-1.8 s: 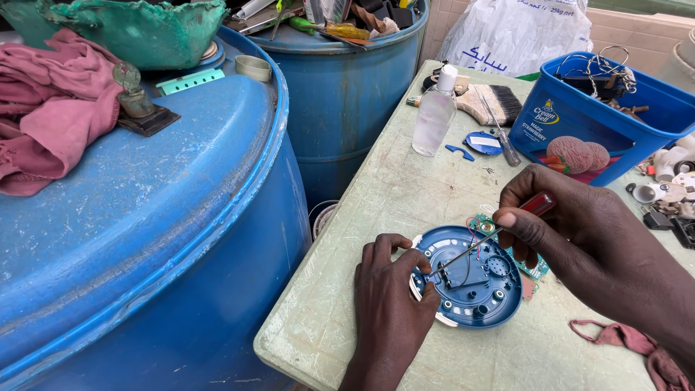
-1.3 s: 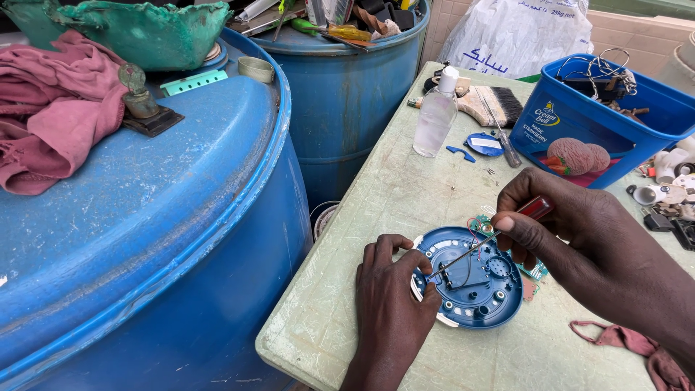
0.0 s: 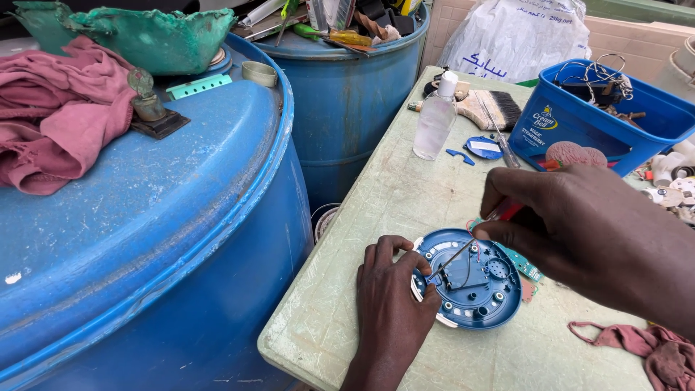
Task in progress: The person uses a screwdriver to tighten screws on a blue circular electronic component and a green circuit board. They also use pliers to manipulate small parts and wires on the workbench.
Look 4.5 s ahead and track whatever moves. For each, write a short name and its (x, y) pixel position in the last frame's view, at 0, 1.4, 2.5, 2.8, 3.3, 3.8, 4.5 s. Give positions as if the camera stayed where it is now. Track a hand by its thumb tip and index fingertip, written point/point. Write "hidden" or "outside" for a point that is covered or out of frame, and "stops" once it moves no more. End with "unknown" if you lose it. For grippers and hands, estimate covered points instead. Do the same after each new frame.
right hand: (476, 233)/(499, 229) (480, 228)/(498, 217) (474, 220)/(483, 226) (479, 221)/(487, 231) (477, 236)/(481, 232) (485, 233)/(487, 226) (478, 234)/(486, 223)

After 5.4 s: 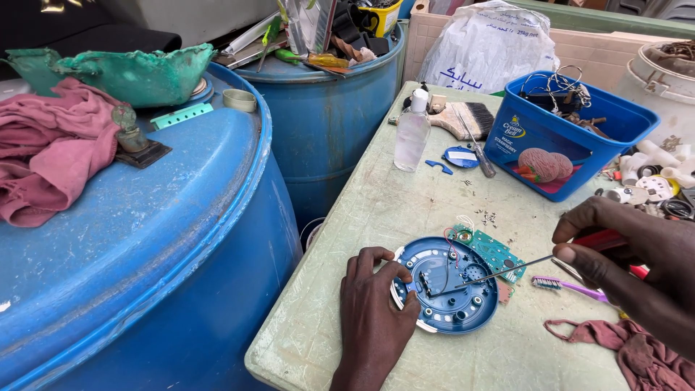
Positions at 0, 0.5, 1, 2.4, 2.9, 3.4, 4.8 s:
red-handled screwdriver: (556, 254) (603, 278) outside (563, 250) (571, 253) (571, 255) (573, 264)
blue round casing with battery compartment: (445, 286) (448, 285) (451, 289) (444, 289) (443, 286) (425, 277) (417, 258)
green circuit board: (497, 256) (497, 256) (497, 256) (505, 247) (516, 248) (515, 251) (518, 274)
small round speaker with white wires: (463, 235) (463, 235) (463, 235) (471, 233) (478, 230) (477, 236) (484, 248)
left hand: (413, 297)/(409, 282) (414, 288)/(409, 273) (412, 208)/(416, 209) (425, 242)/(429, 243) (427, 238)/(431, 240) (418, 228)/(424, 231) (384, 227)/(390, 225)
right hand: (558, 249)/(560, 254) (603, 273)/(603, 274) outside/(675, 315) (531, 249)/(528, 262) (540, 247)/(532, 260) (539, 249)/(540, 269) (539, 283)/(540, 289)

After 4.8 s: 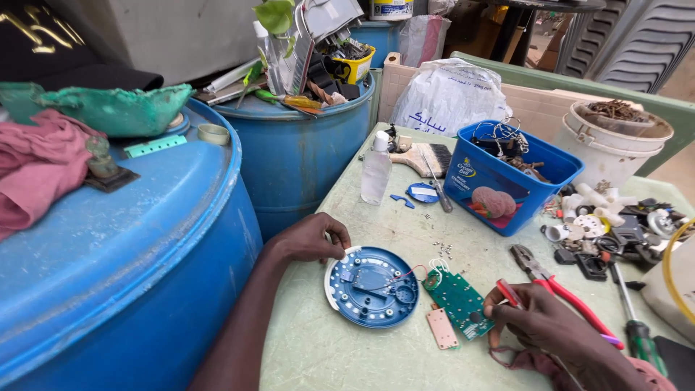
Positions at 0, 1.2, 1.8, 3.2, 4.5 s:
red-handled screwdriver: (509, 294) (500, 302) (497, 314) (499, 312) (441, 324)
blue round casing with battery compartment: (371, 287) (367, 264) (370, 269) (374, 270) (375, 277)
green circuit board: (459, 302) (450, 312) (449, 321) (447, 321) (392, 354)
small brown circuit board: (442, 328) (425, 342) (425, 342) (425, 342) (349, 365)
small round speaker with white wires: (433, 278) (426, 289) (426, 289) (432, 277) (401, 271)
left hand: (343, 256)/(349, 255) (360, 220)/(362, 219) (370, 230)/(371, 226) (436, 281)/(433, 276) (405, 267)/(404, 268)
right hand: (482, 312)/(483, 318) (475, 321)/(483, 327) (470, 325)/(492, 355) (470, 317)/(493, 342) (412, 339)/(434, 358)

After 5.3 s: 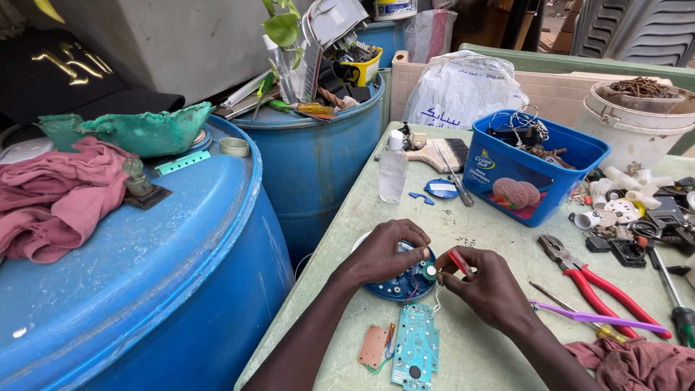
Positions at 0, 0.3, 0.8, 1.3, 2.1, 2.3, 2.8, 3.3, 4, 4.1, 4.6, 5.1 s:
red-handled screwdriver: (460, 263) (451, 268) (433, 265) (430, 268) (452, 278) (456, 275) (457, 273) (458, 270) (455, 282) stops
small round speaker with white wires: (430, 270) (423, 281) (414, 276) (412, 279) (418, 280) (423, 275) (426, 273) (425, 266) (419, 283) stops
left hand: (428, 252)/(430, 253) (423, 248)/(424, 246) (420, 246)/(422, 243) (418, 245)/(419, 243) (418, 270)/(421, 271) (418, 269)/(422, 269) (426, 278)/(430, 265) (425, 271)/(427, 261) (417, 285)/(425, 277) (418, 285)/(427, 277) (421, 281)/(426, 278) (422, 286)/(422, 281)
right hand: (437, 278)/(433, 274) (430, 282)/(422, 275) (416, 281)/(416, 281) (414, 280)/(415, 283) (434, 287)/(435, 294) (436, 283)/(441, 295) (436, 279)/(446, 296) (436, 274)/(442, 289) (432, 289)/(448, 310) stops

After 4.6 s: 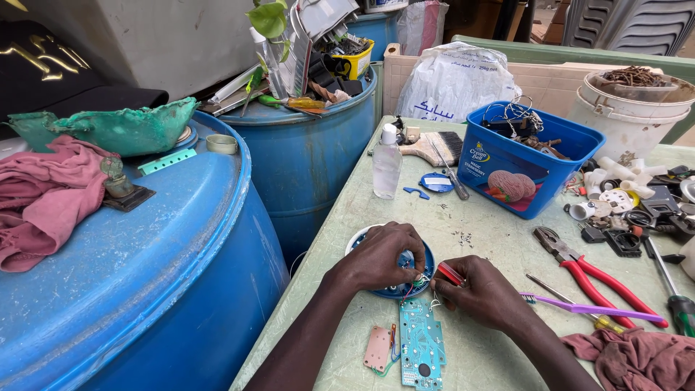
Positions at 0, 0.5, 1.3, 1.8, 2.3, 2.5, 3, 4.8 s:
red-handled screwdriver: (451, 275) (450, 274) (453, 275) (455, 272) (456, 273) (454, 272) (462, 259) hidden
left hand: (418, 275)/(422, 272) (419, 280)/(419, 275) (389, 208)/(391, 206) (353, 235)/(358, 238) (355, 226)/(365, 224) (357, 221)/(364, 216) (350, 209)/(355, 205) (372, 215)/(371, 199)
right hand: (431, 282)/(444, 302) (431, 282)/(446, 302) (430, 281)/(446, 303) (432, 280)/(443, 299) (434, 284)/(436, 297) (432, 286)/(436, 298) (446, 268)/(450, 278) unknown

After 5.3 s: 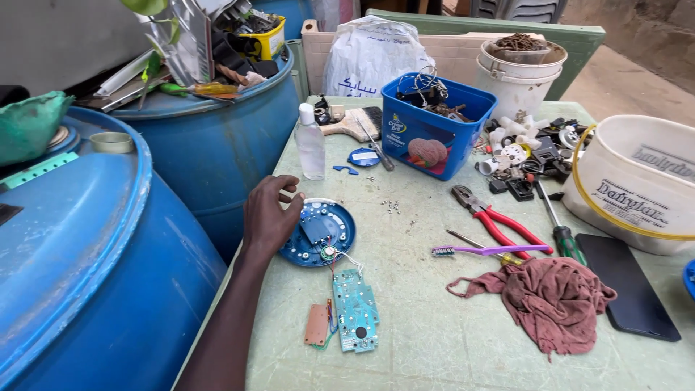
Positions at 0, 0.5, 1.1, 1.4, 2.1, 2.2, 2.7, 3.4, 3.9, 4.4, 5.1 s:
red-handled screwdriver: hidden (627, 291) (496, 286) (495, 285) (518, 332) hidden hidden hidden hidden (532, 316) (496, 306)
blue round cover with holes and buttons: hidden (531, 307) (426, 292) (423, 296) (417, 301) stops
small silver button: hidden hidden hidden hidden hidden hidden (389, 278) (403, 248) (403, 245) (397, 248) (383, 271)
left hand: (299, 197)/(297, 181) (297, 194)/(296, 181) (298, 196)/(300, 183) (301, 195)/(300, 181) (299, 198)/(301, 183) (298, 199)/(300, 184) (324, 201)/(330, 191) (397, 246)/(409, 236) (397, 243)/(405, 238) (389, 242)/(398, 242) (375, 246)/(373, 247)

